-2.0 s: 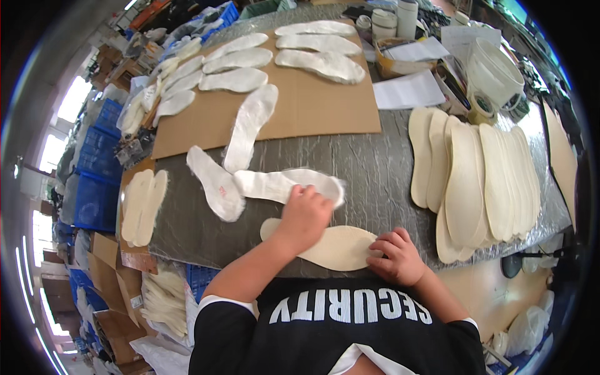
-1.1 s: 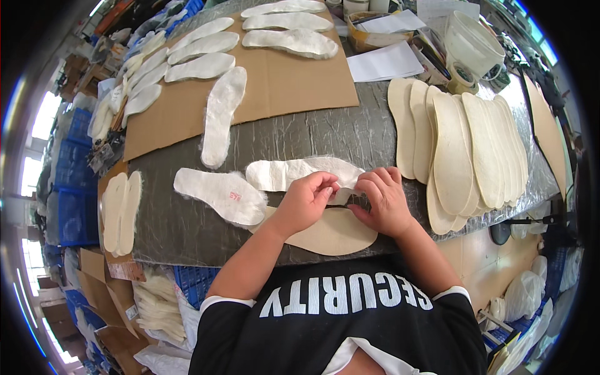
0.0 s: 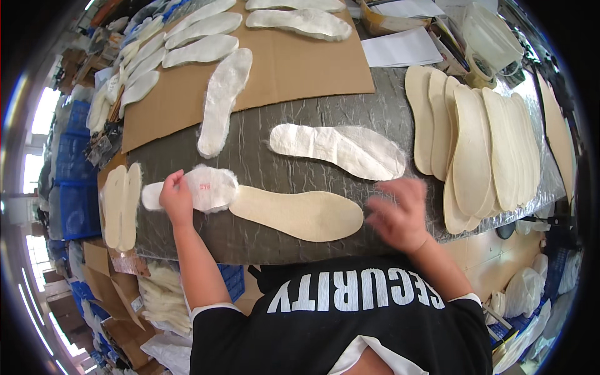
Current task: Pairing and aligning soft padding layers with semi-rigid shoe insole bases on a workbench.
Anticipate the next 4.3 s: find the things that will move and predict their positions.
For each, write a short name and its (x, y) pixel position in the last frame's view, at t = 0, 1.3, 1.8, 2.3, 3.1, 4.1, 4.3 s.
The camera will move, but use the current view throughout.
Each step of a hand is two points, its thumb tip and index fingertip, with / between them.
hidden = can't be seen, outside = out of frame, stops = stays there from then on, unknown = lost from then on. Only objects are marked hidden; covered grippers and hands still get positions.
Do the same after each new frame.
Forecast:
beige insole base marked 6: (296, 213) (335, 207) (240, 176) (290, 176) (218, 209) (296, 192) (305, 190)
white fluffy padding layer: (337, 148) (337, 148) (330, 172) (340, 193) (326, 202) (324, 183) (340, 172)
left hand: (181, 179)/(179, 173) (319, 224)/(331, 193) (240, 218)/(220, 176) (282, 216)/(269, 163) (209, 214)/(220, 204) (293, 227)/(280, 180) (295, 228)/(284, 174)
right hand: (371, 217)/(371, 202) (380, 197)/(380, 195) (356, 205)/(346, 165) (377, 214)/(375, 186) (388, 201)/(374, 184) (391, 197)/(394, 179) (402, 204)/(412, 185)

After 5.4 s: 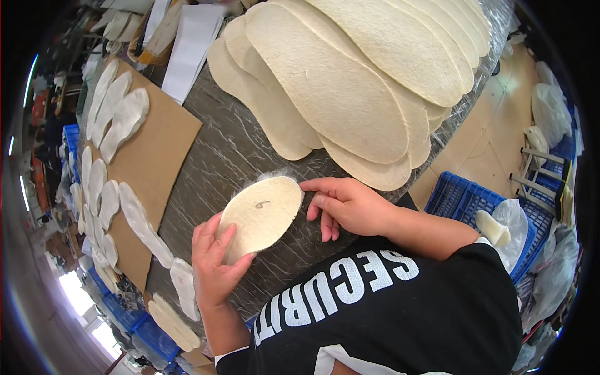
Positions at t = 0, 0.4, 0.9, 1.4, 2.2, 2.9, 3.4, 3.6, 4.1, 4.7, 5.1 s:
beige insole base marked 6: (253, 221) (253, 220) (255, 217) (256, 216) (256, 225) (262, 222) (255, 216) (247, 220) (229, 223) (235, 220) (234, 217)
white fluffy padding layer: (274, 174) (274, 174) (274, 174) (274, 174) (274, 174) (274, 174) (274, 174) (274, 174) (274, 174) (256, 191) (256, 193)
left hand: (249, 256)/(233, 227) (248, 255)/(233, 225) (249, 253)/(234, 223) (254, 255)/(235, 221) (252, 256)/(228, 227) (237, 230)/(234, 226) (222, 244)/(218, 238) (213, 252)/(210, 246) (214, 238)/(222, 236) (220, 237)/(226, 238) (218, 239)/(224, 239)
right hand: (318, 201)/(300, 192) (318, 201)/(300, 191) (319, 209)/(305, 198) (318, 226)/(303, 211) (309, 235)/(292, 209) (315, 232)/(293, 201) (290, 234)/(246, 195) (279, 244)/(235, 201) (242, 242)/(193, 229) (246, 236)/(203, 227) (247, 233)/(204, 224)

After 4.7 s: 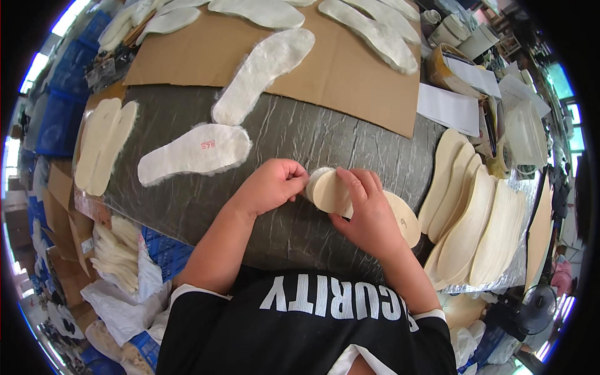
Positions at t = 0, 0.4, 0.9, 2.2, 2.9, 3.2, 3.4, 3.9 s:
beige insole base marked 6: (366, 204) (365, 201) (365, 199) (363, 198) (362, 195) (362, 192) (360, 188) (352, 201)
white fluffy padding layer: (317, 178) (317, 180) (318, 177) (314, 175) (314, 176) (320, 173) (322, 178) (325, 191)
left hand: (308, 180)/(307, 187) (310, 182)/(311, 188) (310, 180)/(310, 186) (301, 181)/(300, 181) (304, 183)/(301, 180) (309, 178)/(306, 174) (318, 183)/(309, 159) (290, 193)/(289, 185)
right hand: (337, 213)/(340, 171) (338, 211)/(340, 170) (338, 209)/(340, 168) (323, 182)/(323, 171) (317, 181)/(326, 172) (324, 180)/(329, 172) (331, 183)/(341, 176) (335, 214)/(353, 184)

